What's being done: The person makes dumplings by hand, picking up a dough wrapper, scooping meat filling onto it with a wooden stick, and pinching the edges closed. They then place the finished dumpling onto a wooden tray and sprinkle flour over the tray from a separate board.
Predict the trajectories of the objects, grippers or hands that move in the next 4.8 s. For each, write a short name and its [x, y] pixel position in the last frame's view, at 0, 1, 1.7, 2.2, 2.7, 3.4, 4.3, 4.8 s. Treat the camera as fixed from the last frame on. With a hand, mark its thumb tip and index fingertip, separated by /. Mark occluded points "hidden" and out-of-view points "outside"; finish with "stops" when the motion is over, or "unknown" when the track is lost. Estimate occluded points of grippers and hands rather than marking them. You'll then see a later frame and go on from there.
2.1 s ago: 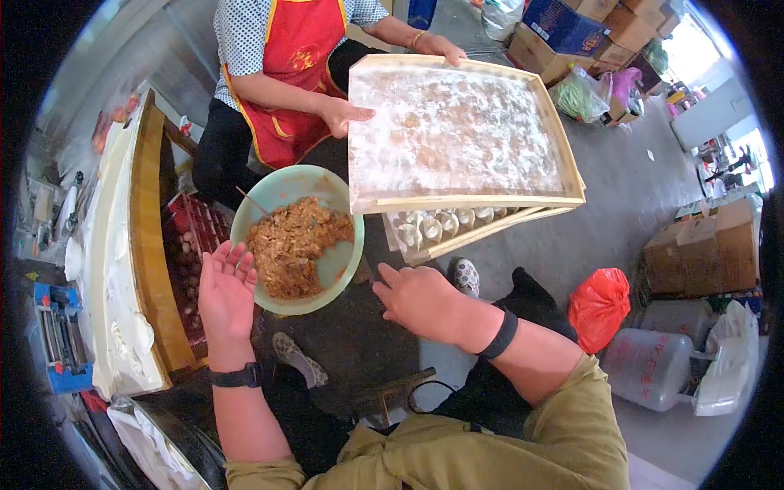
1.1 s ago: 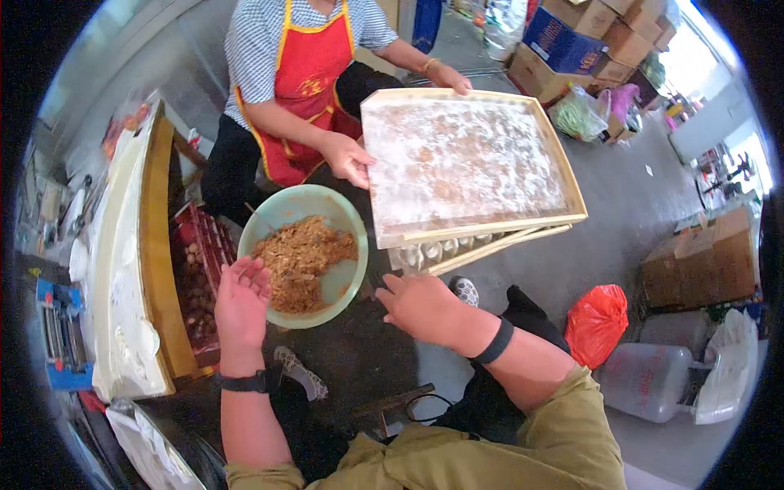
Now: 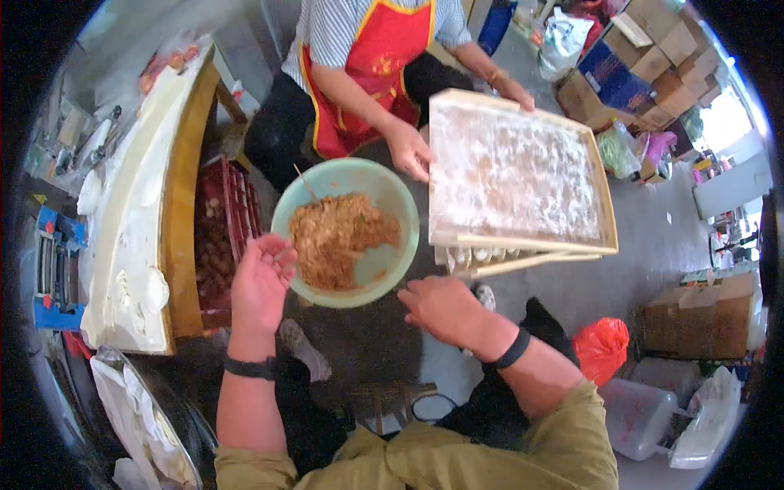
folded white dumpling: hidden hidden [146, 326] [274, 299] [443, 275] [468, 223] [461, 229] [460, 230]
left hand: [249, 243]/[274, 240] [239, 261]/[238, 251] [152, 331]/[137, 324] [275, 314]/[270, 294] [425, 316]/[417, 273] [360, 281]/[366, 275] [352, 277]/[359, 274] unknown
right hand: [413, 320]/[412, 300] [390, 324]/[388, 309] [371, 341]/[363, 324] [354, 339]/[340, 289] [451, 282]/[433, 264] [470, 227]/[470, 222] [459, 232]/[458, 224] [460, 232]/[458, 226]

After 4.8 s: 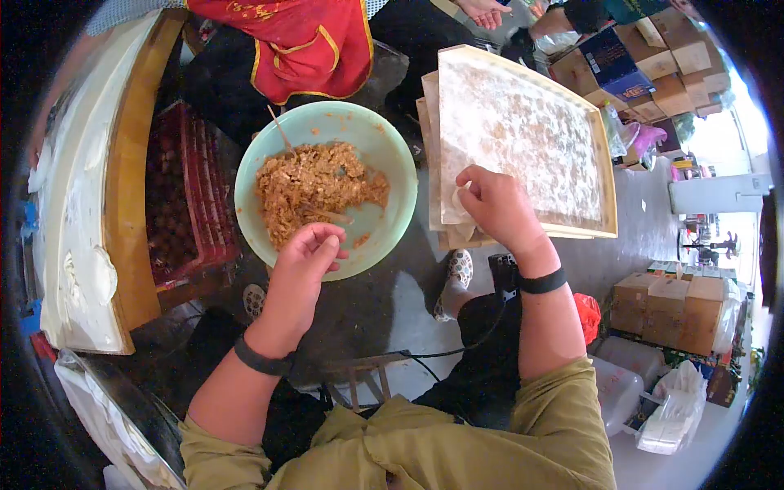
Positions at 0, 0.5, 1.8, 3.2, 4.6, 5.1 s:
round dough wrapper / dumpling: hidden hidden [95, 277] [139, 247] [183, 207] [194, 206]
flat wooden filling stick: [333, 217] hidden [339, 215] [352, 214] [356, 234] [339, 247]
right hand: [467, 190]/[464, 182] [441, 193]/[445, 174] [375, 236]/[358, 220] [392, 230]/[375, 217] [381, 227]/[383, 230] [370, 235]/[352, 236]

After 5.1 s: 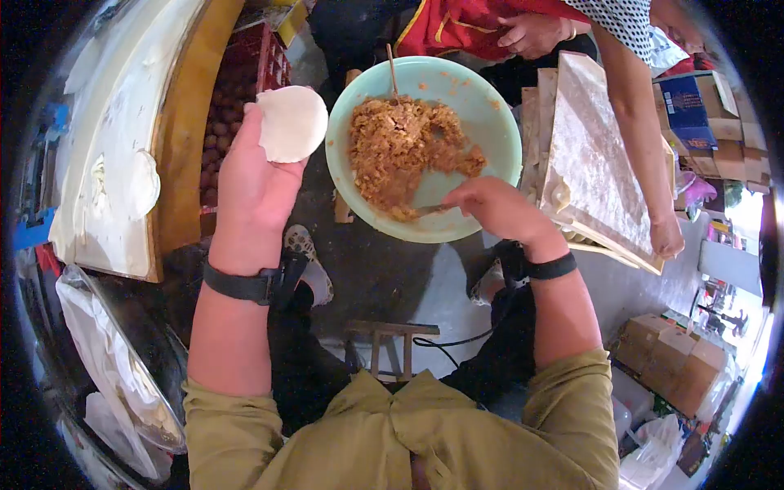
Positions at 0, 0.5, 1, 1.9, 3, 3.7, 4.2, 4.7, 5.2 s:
round dough wrapper / dumpling: [292, 124] [377, 163] [366, 166] [318, 135] [445, 172] [507, 205] [513, 234] [521, 269] [545, 242]
flat wooden filling stick: [431, 209] [427, 148] [413, 163] [429, 155] hidden hidden hidden hidden hidden
left hand: [255, 107]/[279, 93] [330, 131]/[374, 122] [294, 140]/[367, 125] [226, 129]/[306, 87] [350, 130]/[449, 120] [491, 174]/[526, 162] [526, 251]/[530, 214] [550, 291]/[546, 233] [530, 226]/[543, 215]
right hand: [467, 207]/[447, 202] [475, 183]/[454, 158] [480, 200]/[447, 175] [482, 193]/[464, 166] [497, 213]/[483, 185] [515, 239]/[521, 234] [533, 237]/[543, 212] [538, 250]/[547, 248] [608, 273]/[525, 193]

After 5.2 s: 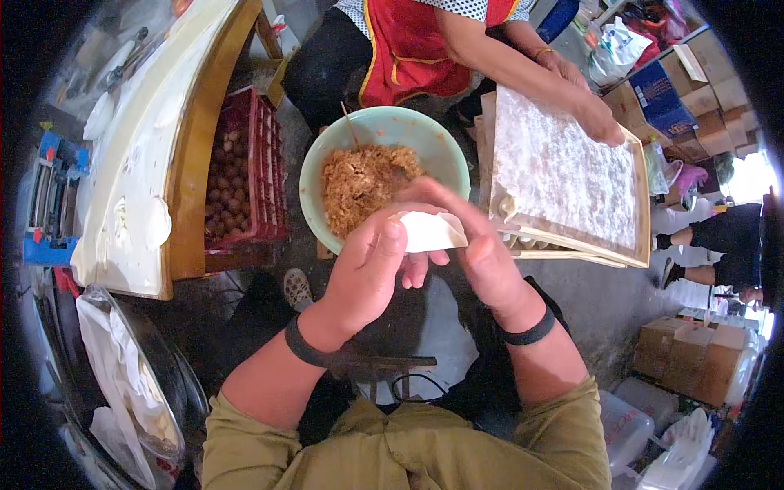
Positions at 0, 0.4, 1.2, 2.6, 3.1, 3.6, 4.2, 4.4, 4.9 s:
round dough wrapper / dumpling: [429, 232] [428, 240] [424, 267] [448, 265] [425, 217] [442, 248] [534, 207] stops
left hand: [393, 216]/[440, 214] [406, 220]/[447, 216] [416, 231]/[439, 208] [449, 251]/[458, 245] [415, 218]/[428, 198] [444, 245]/[441, 225] [449, 235]/[452, 228] [446, 233]/[451, 232] [425, 223]/[434, 224]
right hand: [482, 243]/[418, 198] [446, 224]/[395, 242] [434, 240]/[400, 234] [446, 239]/[440, 233] [445, 242]/[456, 226] [458, 243]/[462, 236] [545, 203]/[540, 197] [543, 207]/[535, 205] [535, 209]/[533, 210]

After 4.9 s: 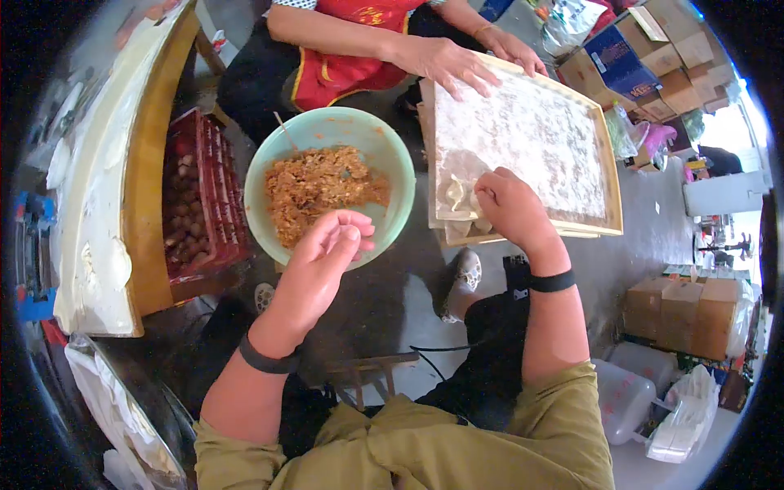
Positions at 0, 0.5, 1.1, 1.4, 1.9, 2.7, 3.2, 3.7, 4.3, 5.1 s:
left hand: [355, 227]/[369, 226] [224, 204]/[253, 194] [292, 213]/[306, 194] [342, 218]/[317, 160] [372, 243]/[337, 155] [386, 231]/[342, 146] [381, 224]/[338, 144] [376, 235]/[341, 153] [377, 239]/[341, 161] [387, 242]/[353, 171]
right hand: [485, 192]/[484, 192] [430, 200]/[432, 192] [342, 266]/[305, 210] [343, 246]/[320, 192] [361, 225]/[345, 174] [359, 206]/[353, 162] [354, 201]/[345, 161] [348, 208]/[337, 165] [346, 214]/[333, 174] [351, 226]/[343, 186]

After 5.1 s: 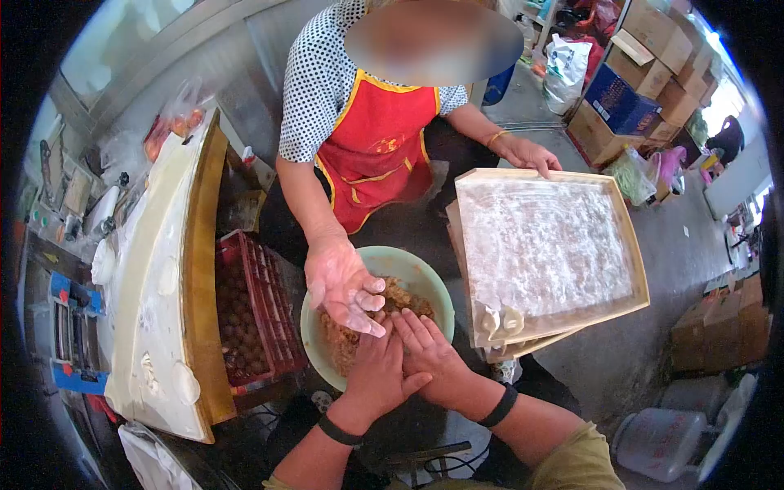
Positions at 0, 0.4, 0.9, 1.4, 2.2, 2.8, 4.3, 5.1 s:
left hand: [433, 378]/[398, 319] [439, 386]/[407, 347] [392, 357]/[382, 327] [366, 322]/[360, 292] [359, 335]/[368, 328] [398, 389]/[410, 392] [383, 388]/[385, 404] [402, 383]/[417, 379]
right hand: [402, 367]/[391, 333] [406, 374]/[397, 343] [464, 322]/[420, 316] [438, 312]/[418, 278] [392, 353]/[435, 358] [386, 384]/[385, 401] [373, 418]/[361, 394] [370, 403]/[359, 386]

